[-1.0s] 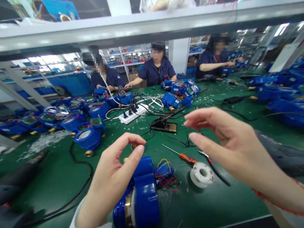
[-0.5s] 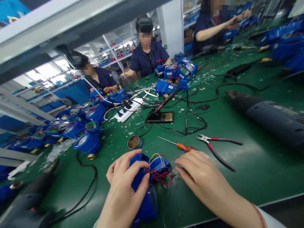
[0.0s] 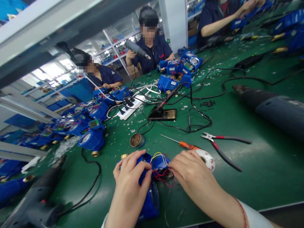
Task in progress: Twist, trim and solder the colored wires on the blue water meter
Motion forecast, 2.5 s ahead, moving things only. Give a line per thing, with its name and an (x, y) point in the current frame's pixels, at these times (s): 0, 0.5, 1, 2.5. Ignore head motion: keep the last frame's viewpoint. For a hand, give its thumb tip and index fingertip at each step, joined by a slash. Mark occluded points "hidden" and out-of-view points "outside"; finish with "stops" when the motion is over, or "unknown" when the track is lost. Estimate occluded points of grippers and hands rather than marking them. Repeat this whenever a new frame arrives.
right hand: (172, 168)/(171, 173) (179, 149)/(172, 150) (174, 120)/(174, 116) (174, 164)/(172, 169)

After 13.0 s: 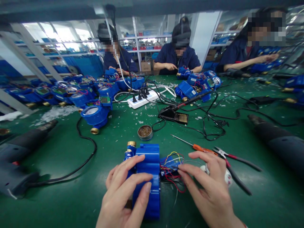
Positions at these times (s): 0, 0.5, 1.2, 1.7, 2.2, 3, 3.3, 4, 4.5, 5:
round metal flux tin: (145, 133) (145, 133) (145, 133) (145, 133) (145, 133) (144, 133) (160, 110) (191, 185) (182, 187) (193, 184)
bunch of colored meter wires: (172, 172) (170, 166) (171, 170) (172, 168) (176, 168) (177, 169) (179, 169) (178, 166) (186, 158) (185, 161)
left hand: (141, 183)/(149, 179) (158, 163)/(166, 166) (158, 161)/(165, 168) (160, 160)/(167, 166) (163, 163)/(173, 170) (160, 165)/(168, 170) (160, 164)/(168, 170) (162, 166)/(168, 174) (164, 166)/(168, 173) (163, 167)/(168, 176)
right hand: (187, 166)/(182, 167) (176, 164)/(169, 164) (186, 166)/(178, 169) (186, 165)/(180, 168) (185, 166)/(179, 168) (141, 132)/(142, 127) (159, 123)/(157, 104) (198, 193)/(188, 163) (189, 195)/(175, 168) (198, 194)/(189, 166)

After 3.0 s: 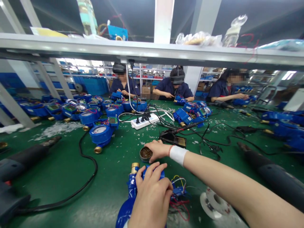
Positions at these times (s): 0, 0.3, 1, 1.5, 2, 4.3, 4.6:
round metal flux tin: (146, 154) (164, 134) (194, 210) (185, 212) (195, 209) (141, 144) (141, 144)
bunch of colored meter wires: (179, 198) (179, 196) (176, 192) (176, 184) (176, 187) (180, 195) (181, 196)
right hand: (143, 153)/(144, 148) (164, 145)/(162, 129) (202, 221)/(191, 186) (194, 222)/(180, 191) (202, 222)/(192, 189) (179, 130)/(178, 132) (189, 123)/(187, 125)

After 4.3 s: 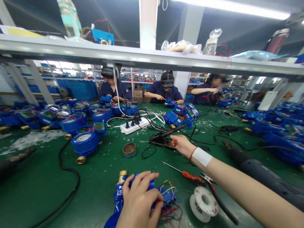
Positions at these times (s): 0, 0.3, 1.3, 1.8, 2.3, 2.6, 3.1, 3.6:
black and red soldering iron: (176, 130) (178, 130) (248, 186) (255, 226) outside outside outside outside
left hand: (151, 201)/(161, 204) (151, 201)/(161, 204) (155, 194)/(162, 203) (161, 194)/(165, 203) stops
right hand: (168, 133)/(168, 135) (178, 126)/(177, 128) (227, 176)/(226, 170) unknown

